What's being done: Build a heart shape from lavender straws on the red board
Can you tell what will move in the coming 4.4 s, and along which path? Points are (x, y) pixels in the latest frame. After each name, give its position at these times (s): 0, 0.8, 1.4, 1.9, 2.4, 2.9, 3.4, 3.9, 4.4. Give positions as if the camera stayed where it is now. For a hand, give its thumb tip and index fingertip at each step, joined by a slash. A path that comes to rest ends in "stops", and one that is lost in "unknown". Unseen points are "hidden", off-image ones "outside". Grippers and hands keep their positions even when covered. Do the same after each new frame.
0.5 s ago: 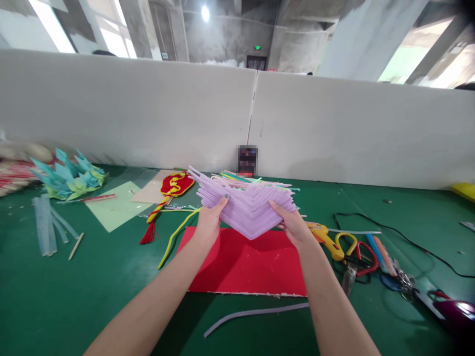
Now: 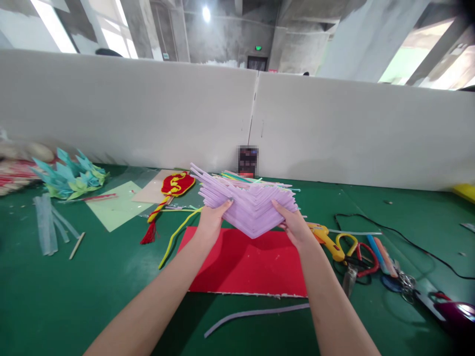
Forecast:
lavender V-shaped straw heart: (252, 209) (251, 209) (255, 208) (257, 216) (259, 234) (260, 249) (252, 243) (259, 248) (262, 248)
left hand: (235, 200)/(227, 190) (228, 196)/(223, 189) (235, 200)/(228, 190) (233, 206)/(228, 199) (236, 222)/(230, 213) (233, 229)/(227, 221) (210, 222)/(214, 221) (215, 224)/(212, 221) (218, 226)/(215, 223)
right hand: (271, 201)/(272, 203) (271, 202)/(271, 202) (274, 201)/(274, 203) (275, 206)/(276, 205) (278, 222)/(280, 221) (281, 239)/(283, 241) (275, 242)/(279, 246) (279, 246)/(284, 245) (282, 244)/(287, 245)

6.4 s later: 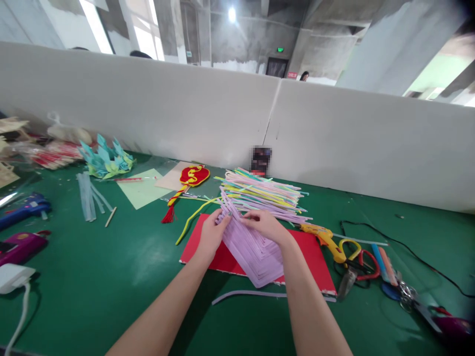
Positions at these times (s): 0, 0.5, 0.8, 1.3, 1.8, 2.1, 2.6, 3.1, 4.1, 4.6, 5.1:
right hand: (240, 220)/(240, 223) (239, 224)/(241, 227) (239, 225)/(240, 227) (240, 225)/(242, 227) (240, 226)/(243, 228) (239, 226)/(242, 228) (239, 225)/(242, 225) (248, 214)/(256, 231) (244, 224)/(259, 229) (246, 224)/(254, 229) (244, 224)/(253, 230)

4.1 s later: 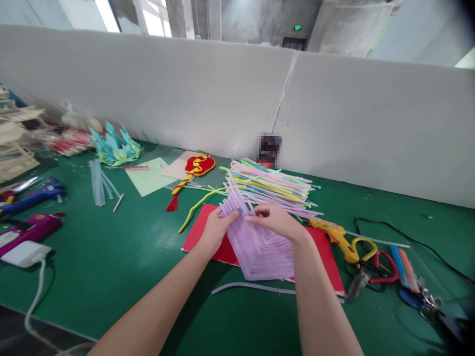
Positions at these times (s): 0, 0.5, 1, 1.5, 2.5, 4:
lavender V-shaped straw heart: (258, 245) (258, 246) (258, 246) (258, 246) (258, 246) (263, 236)
left hand: (241, 211)/(239, 205) (241, 211)/(239, 206) (241, 212)/(238, 206) (241, 211)/(237, 205) (239, 210)/(237, 205) (246, 215)/(248, 211)
right hand: (247, 217)/(262, 222) (249, 216)/(258, 222) (247, 216)/(256, 223) (248, 215)/(256, 222) (246, 214)/(248, 216) (257, 201)/(263, 208)

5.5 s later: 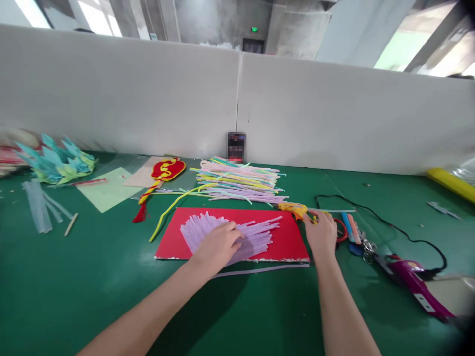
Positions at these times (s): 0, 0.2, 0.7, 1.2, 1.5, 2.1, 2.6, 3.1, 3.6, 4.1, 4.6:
lavender V-shaped straw heart: (223, 240) (222, 239) (222, 242) (223, 244) (224, 245) (224, 243) (228, 238) (235, 217) (233, 216) (234, 217) (233, 222)
left hand: (239, 242)/(244, 240) (248, 238)/(254, 241) (243, 222)/(251, 224) (223, 231)/(229, 225) (225, 233)/(227, 226) (223, 231)/(228, 222) (222, 221)/(225, 220) (222, 207)/(223, 205) (208, 181)/(218, 179) (216, 191)/(227, 192) (220, 204)/(223, 204)
right hand: (307, 213)/(309, 211) (303, 215)/(307, 213) (305, 214)/(310, 211) (305, 216)/(307, 214) (305, 216)/(308, 215) (306, 215)/(310, 213) (311, 211)/(312, 210) (262, 209)/(257, 208) (253, 215)/(252, 211) stops

